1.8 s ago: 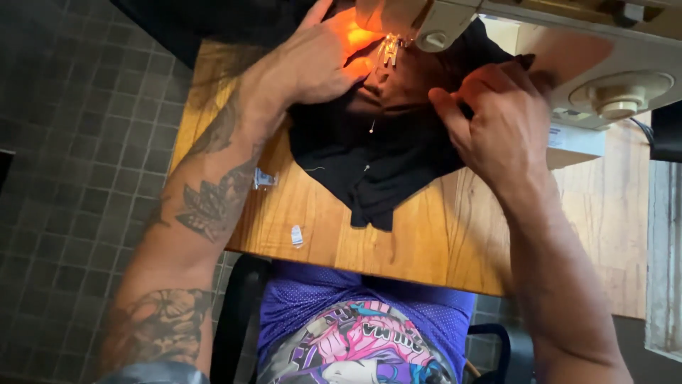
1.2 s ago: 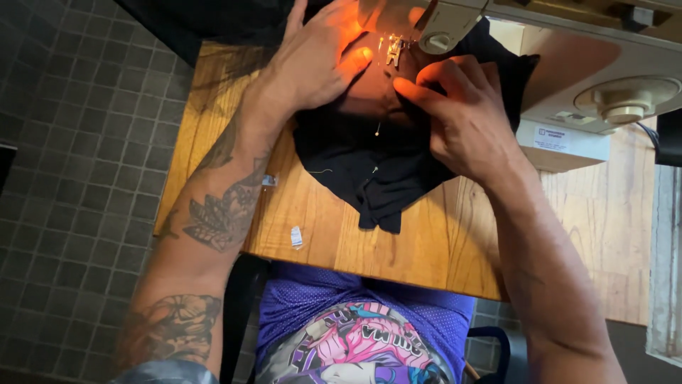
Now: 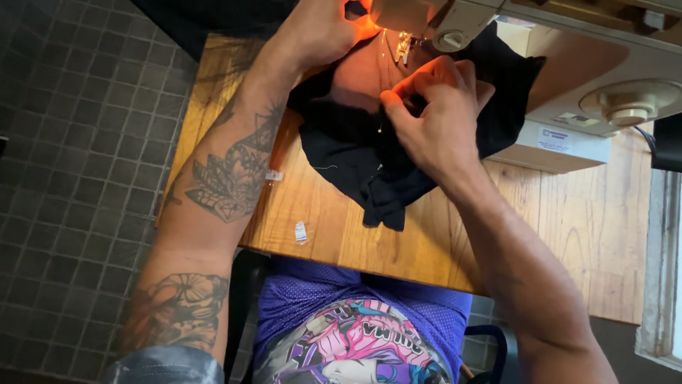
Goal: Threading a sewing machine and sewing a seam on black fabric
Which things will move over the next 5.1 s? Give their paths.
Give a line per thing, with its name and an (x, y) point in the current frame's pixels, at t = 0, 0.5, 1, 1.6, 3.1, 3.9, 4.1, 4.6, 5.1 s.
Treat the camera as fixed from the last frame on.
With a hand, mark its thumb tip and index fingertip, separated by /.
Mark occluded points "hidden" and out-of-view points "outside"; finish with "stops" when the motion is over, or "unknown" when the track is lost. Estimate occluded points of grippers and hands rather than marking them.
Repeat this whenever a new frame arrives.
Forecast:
black fabric garment: (384, 130) (386, 129) (384, 129) (383, 132) (386, 128) (394, 129) stops
left hand: (372, 22)/(367, 18) (366, 21)/(352, 17) (363, 45)/(386, 44) (369, 51)/(363, 35) (367, 43)/(359, 23) (366, 45)/(383, 17) (375, 43)/(390, 31) (396, 46)/(379, 39) (383, 88)/(391, 24)
right hand: (387, 94)/(397, 103) (404, 92)/(409, 107) (400, 100)/(399, 84) (386, 116)/(384, 86) (410, 102)/(406, 96) (436, 159)/(434, 93) (437, 153)/(443, 104) (455, 113)/(434, 85) (417, 107)/(410, 88)

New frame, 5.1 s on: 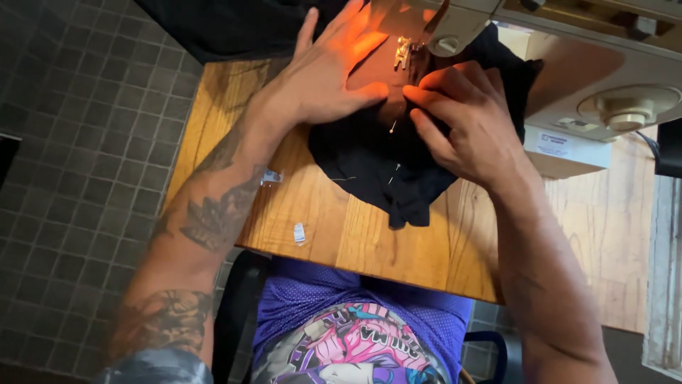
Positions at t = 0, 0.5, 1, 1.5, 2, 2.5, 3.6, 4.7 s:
left hand: (382, 94)/(390, 32) (369, 90)/(368, 31) (374, 24)/(374, 6) (393, 51)/(384, 28) (407, 41)/(401, 29) (297, 29)/(304, 40) (389, 55)/(379, 48) (399, 43)/(392, 40)
right hand: (414, 113)/(407, 94) (402, 121)/(395, 102) (398, 114)/(396, 99) (394, 117)/(397, 87) (394, 120)/(399, 89) (392, 124)/(393, 83) (389, 138)/(381, 79) (396, 134)/(402, 107)

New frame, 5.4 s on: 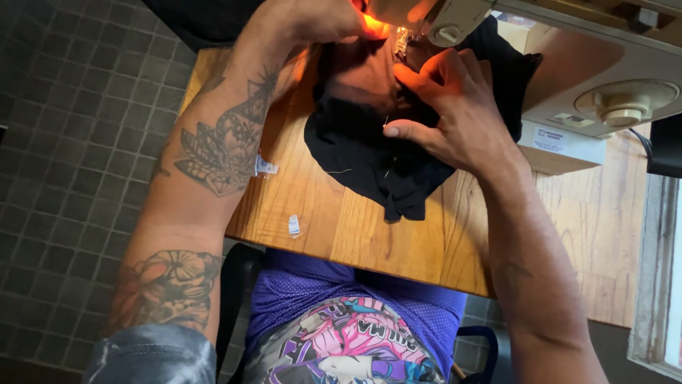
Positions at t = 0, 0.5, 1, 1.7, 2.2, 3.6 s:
left hand: (388, 31)/(369, 43) (393, 31)/(354, 35) (374, 37)/(357, 38) (384, 35)/(362, 33) (386, 32)/(368, 34) outside/(368, 5)
right hand: (387, 134)/(396, 73) (381, 90)/(400, 74) (383, 81)/(389, 71) (395, 77)/(398, 73) (399, 71)/(399, 65) (394, 78)/(397, 61)

